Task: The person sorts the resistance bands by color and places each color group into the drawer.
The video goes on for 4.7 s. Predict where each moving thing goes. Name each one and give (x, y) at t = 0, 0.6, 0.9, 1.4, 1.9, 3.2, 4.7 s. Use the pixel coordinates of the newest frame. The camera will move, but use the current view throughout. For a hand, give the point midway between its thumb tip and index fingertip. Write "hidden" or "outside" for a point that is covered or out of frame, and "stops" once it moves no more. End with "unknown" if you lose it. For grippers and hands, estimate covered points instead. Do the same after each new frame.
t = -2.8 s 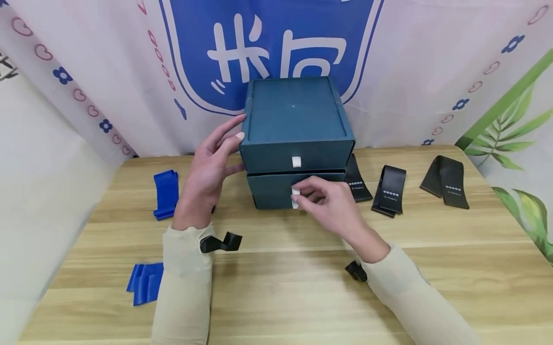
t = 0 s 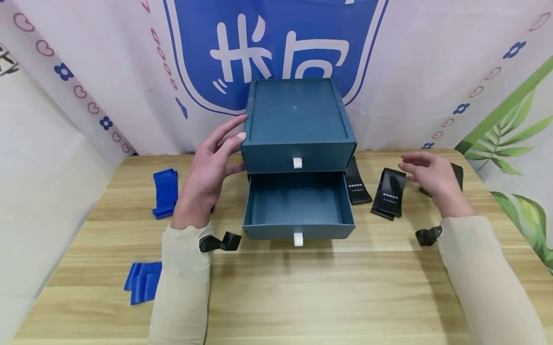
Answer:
black resistance band: (389, 193) (384, 197) (383, 198) (383, 198) (385, 196) (385, 179) (266, 191)
right hand: (392, 158) (387, 176) (387, 179) (388, 179) (391, 176) (392, 161) (267, 179)

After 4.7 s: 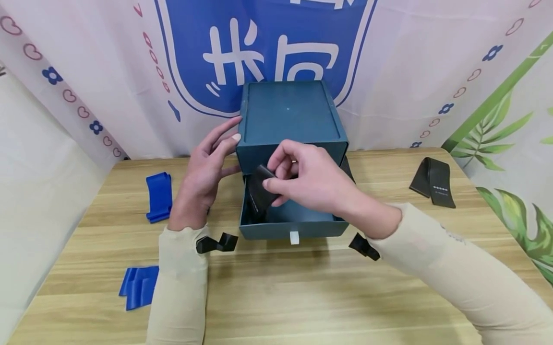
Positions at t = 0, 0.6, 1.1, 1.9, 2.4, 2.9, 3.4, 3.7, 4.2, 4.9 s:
black resistance band: (261, 192) (285, 205) (288, 206) (297, 205) stops
black resistance band: (347, 169) (347, 169) (347, 169) (347, 169) (347, 169) (351, 180) (349, 178) (349, 177) (349, 172) (350, 172)
right hand: (262, 179) (293, 185) (300, 188) (340, 172) (353, 187) (349, 192) (346, 194) (346, 192) (348, 187) (346, 186)

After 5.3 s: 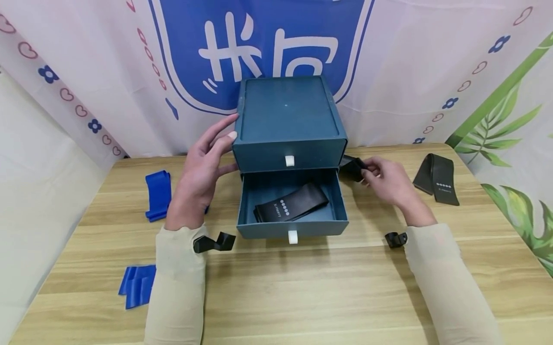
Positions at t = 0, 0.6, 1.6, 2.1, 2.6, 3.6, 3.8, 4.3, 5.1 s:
black resistance band: (350, 168) (357, 172) (368, 154) (295, 177) (259, 191) (288, 203) (289, 203) (294, 203) (294, 203)
right hand: (353, 169) (366, 151) (383, 134) (307, 153) (265, 174) (307, 181) (306, 183) (330, 182) (439, 181)

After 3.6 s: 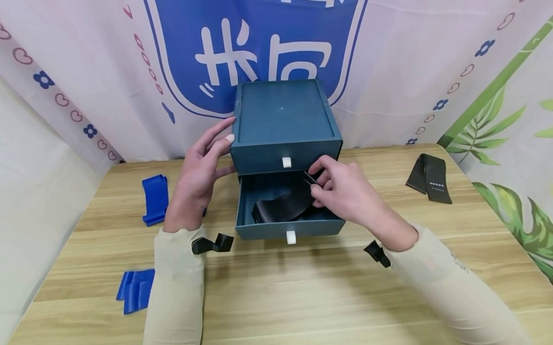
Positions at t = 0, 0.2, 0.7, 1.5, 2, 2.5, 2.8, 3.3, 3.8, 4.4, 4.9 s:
black resistance band: (429, 176) (429, 176) (429, 176) (429, 176) (420, 170) (418, 167) (409, 165) (413, 155) (412, 154) (416, 159) (398, 160)
right hand: (303, 182) (303, 184) (326, 183) (431, 181) (420, 181) (414, 183) (420, 164) (391, 176) (396, 176) (398, 176) (396, 161)

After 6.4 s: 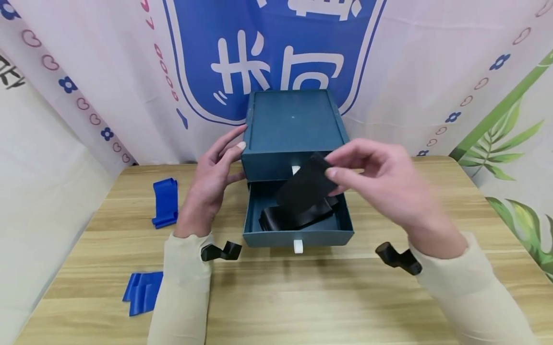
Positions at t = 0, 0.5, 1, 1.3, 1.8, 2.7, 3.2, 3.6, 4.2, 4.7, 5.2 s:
black resistance band: (307, 184) (269, 198) (284, 202) (280, 198) (263, 194) (296, 204) stops
right hand: (319, 168) (278, 181) (302, 182) (292, 178) (277, 175) (320, 193) (321, 194) (321, 194) (329, 193) (295, 252) (290, 246)

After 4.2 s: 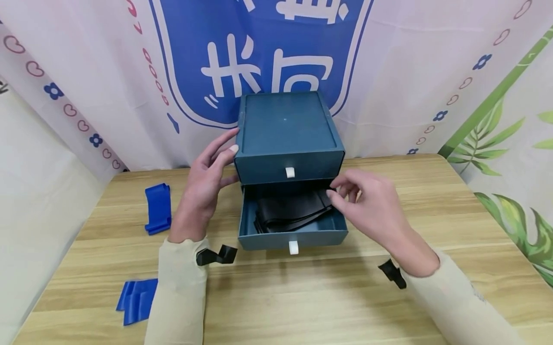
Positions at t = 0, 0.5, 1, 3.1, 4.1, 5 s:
teal plastic drawer with white tab: (293, 234) (293, 234) (289, 229) (289, 192) stops
left hand: (229, 137) (229, 138) (229, 137) (230, 138) (239, 169) (284, 217)
right hand: (322, 193) (290, 253) (285, 247) (337, 134) (327, 132) (326, 132)

